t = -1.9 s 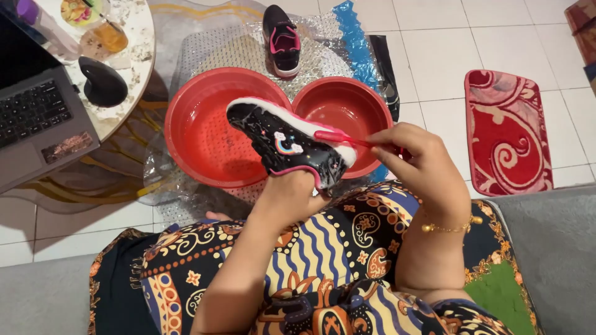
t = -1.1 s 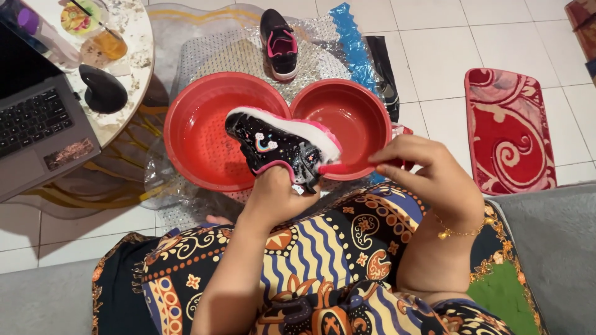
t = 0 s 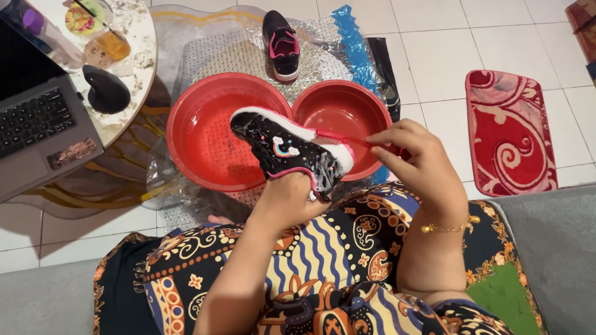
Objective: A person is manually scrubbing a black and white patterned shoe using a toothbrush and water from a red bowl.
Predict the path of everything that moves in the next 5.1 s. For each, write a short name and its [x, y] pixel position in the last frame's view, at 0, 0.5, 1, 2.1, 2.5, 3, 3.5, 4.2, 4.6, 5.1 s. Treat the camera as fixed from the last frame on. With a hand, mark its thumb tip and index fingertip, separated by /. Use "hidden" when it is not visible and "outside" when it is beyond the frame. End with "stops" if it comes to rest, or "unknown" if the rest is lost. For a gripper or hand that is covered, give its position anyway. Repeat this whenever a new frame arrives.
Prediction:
black sneaker with pink trim: [292, 147] [287, 145] [293, 152] [294, 142] [295, 133] [271, 117] [270, 111] [303, 129] [308, 131] [310, 133]
red toothbrush: [356, 140] [355, 166] [355, 132] [345, 149] [347, 126] [326, 146] [352, 131] [329, 171] [331, 151] [333, 152]
left hand: [331, 198]/[311, 195] [320, 186]/[309, 178] [301, 180]/[292, 187] [270, 176]/[282, 137] [270, 138]/[279, 126] [289, 165]/[276, 123] [255, 147]/[268, 135] [261, 152]/[292, 159] [265, 159]/[310, 165] [273, 172]/[312, 169]
right hand: [373, 149]/[367, 140] [365, 165]/[361, 157] [367, 140]/[362, 131] [318, 160]/[333, 136] [341, 150]/[347, 126] [328, 154]/[328, 137] [368, 137]/[359, 124] [349, 170]/[335, 163] [358, 156]/[342, 147] [361, 157]/[345, 148]

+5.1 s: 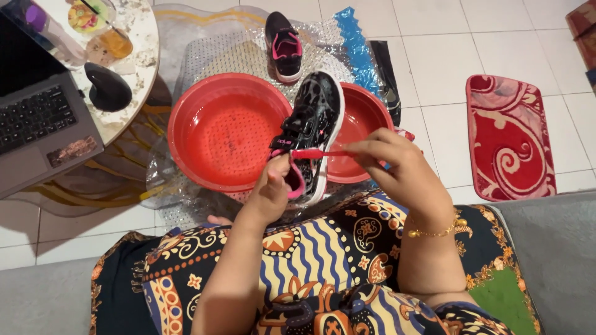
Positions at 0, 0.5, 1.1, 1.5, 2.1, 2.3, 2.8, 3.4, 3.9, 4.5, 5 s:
black sneaker with pink trim: [310, 135] [308, 131] [310, 126] [304, 118] [308, 126] [299, 124] [296, 126] [300, 130] [298, 131] [299, 134] [308, 136]
red toothbrush: [333, 154] [336, 168] [345, 149] [351, 149] [339, 172] [360, 120] [335, 175] [341, 188] [352, 162] [361, 122] [354, 143]
left hand: [273, 174]/[312, 171] [235, 172]/[316, 171] [270, 202]/[301, 186] [308, 218]/[294, 184] [243, 197]/[301, 182] [216, 187]/[299, 168] [206, 177]/[287, 161] [204, 168]/[288, 160] [206, 170]/[283, 160] [207, 169]/[283, 172] [221, 170]/[296, 178]
right hand: [362, 160]/[346, 151] [363, 170]/[344, 164] [372, 158]/[354, 145] [372, 153]/[358, 143] [355, 169]/[343, 165] [373, 137]/[364, 122] [347, 173]/[336, 167] [350, 183]/[344, 178] [368, 162]/[364, 158] [372, 133]/[369, 121] [372, 149]/[368, 140]

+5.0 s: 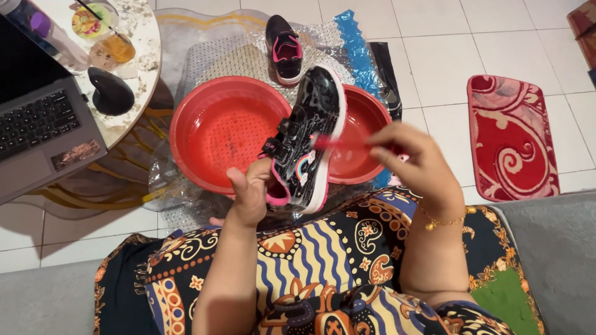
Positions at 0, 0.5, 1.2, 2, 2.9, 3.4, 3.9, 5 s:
black sneaker with pink trim: [307, 138] [310, 135] [316, 126] [312, 122] [313, 135] [305, 132] [300, 130] [295, 129]
red toothbrush: [354, 144] [364, 142] [382, 114] [367, 135] [369, 151] [367, 141] [368, 132] [348, 165]
left hand: [222, 172]/[296, 180] [289, 197]/[289, 198] [322, 178]/[295, 197] [316, 178]/[289, 193] [298, 171]/[287, 196] [284, 164]/[279, 187] [275, 162]/[279, 179] [261, 155]/[271, 171]
right hand: [371, 150]/[367, 141] [378, 149]/[375, 138] [393, 129]/[393, 115] [378, 143]/[376, 130] [377, 154]/[372, 144] [377, 150]/[374, 140] [378, 139]/[374, 129] [362, 167]/[354, 161]

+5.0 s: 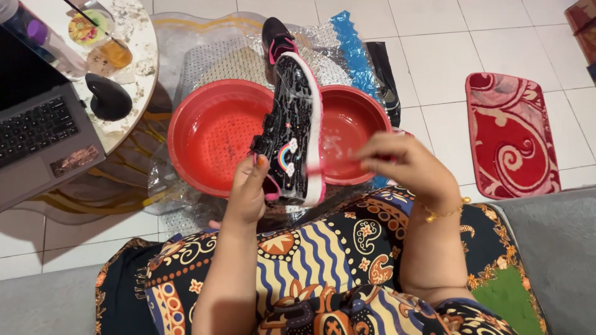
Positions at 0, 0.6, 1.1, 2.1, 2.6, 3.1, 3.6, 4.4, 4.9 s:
red toothbrush: [345, 165] [333, 179] [337, 150] [352, 150] [355, 139] [348, 166] [349, 173] [352, 149] [353, 143]
left hand: [258, 156]/[269, 172] [257, 164]/[278, 192] [259, 176]/[291, 190] [221, 163]/[292, 166] [215, 165]/[281, 164] [204, 162]/[273, 148] [200, 162]/[269, 143] [220, 160]/[278, 166] [220, 160]/[281, 167]
right hand: [358, 167]/[350, 161] [348, 178]/[340, 172] [350, 158]/[344, 151] [361, 156]/[356, 149] [363, 144]/[357, 136] [359, 165]/[352, 162] [356, 175]/[348, 171] [359, 155]/[353, 146] [361, 150]/[355, 141]

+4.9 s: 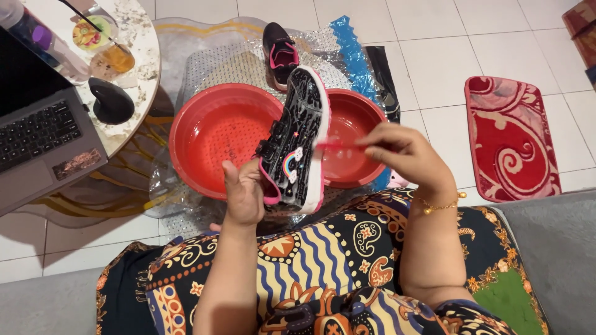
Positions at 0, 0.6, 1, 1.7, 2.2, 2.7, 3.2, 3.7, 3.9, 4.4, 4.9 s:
black sneaker with pink trim: [297, 140] [327, 151] [358, 144] [346, 160] [309, 124] [285, 117] [281, 122] [296, 131] [297, 133] stops
red toothbrush: [354, 146] [376, 105] [426, 103] [415, 112] [379, 111] [340, 131] [348, 135] [363, 118] [364, 116] [377, 116] [377, 119]
left hand: [222, 163]/[283, 169] [271, 179]/[316, 180] [257, 150]/[314, 158] [315, 191]/[323, 164] [262, 144]/[287, 128] [238, 141]/[261, 127] [239, 142]/[262, 130] [254, 144]/[278, 135] [258, 142]/[282, 135] [260, 143]/[284, 134] [260, 142]/[278, 130]
right hand: [361, 153]/[355, 144] [355, 168]/[331, 105] [361, 167]/[352, 109] [380, 190]/[365, 108] [371, 147]/[374, 107] [349, 141]/[348, 130] [352, 143]/[352, 133] [371, 127]/[370, 117] [373, 128]/[373, 117] [384, 127]/[385, 116] [384, 128]/[384, 118]

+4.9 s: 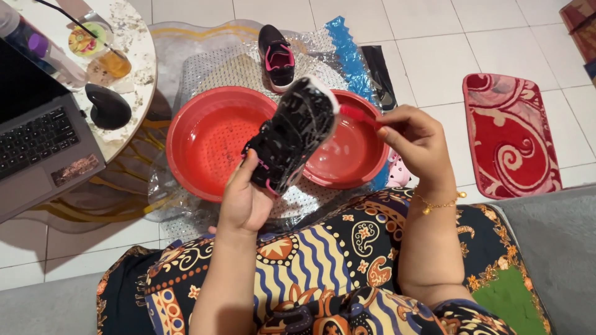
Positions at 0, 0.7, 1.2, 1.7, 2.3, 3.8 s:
black sneaker with pink trim: [294, 135] [294, 133] [295, 134] [279, 132] [277, 131] [264, 127]
red toothbrush: [371, 121] [374, 115] [374, 111] [354, 128] [346, 129] [346, 132]
left hand: [254, 146]/[271, 134] [254, 154]/[262, 136] [264, 159]/[264, 142] [264, 153]/[259, 138] [263, 156]/[259, 136] [248, 143]/[244, 134]
right hand: [379, 130]/[378, 119] [379, 126]/[381, 116] [378, 122]/[380, 111] [364, 134]/[366, 124] [360, 137]/[356, 127] [353, 137]/[348, 129]

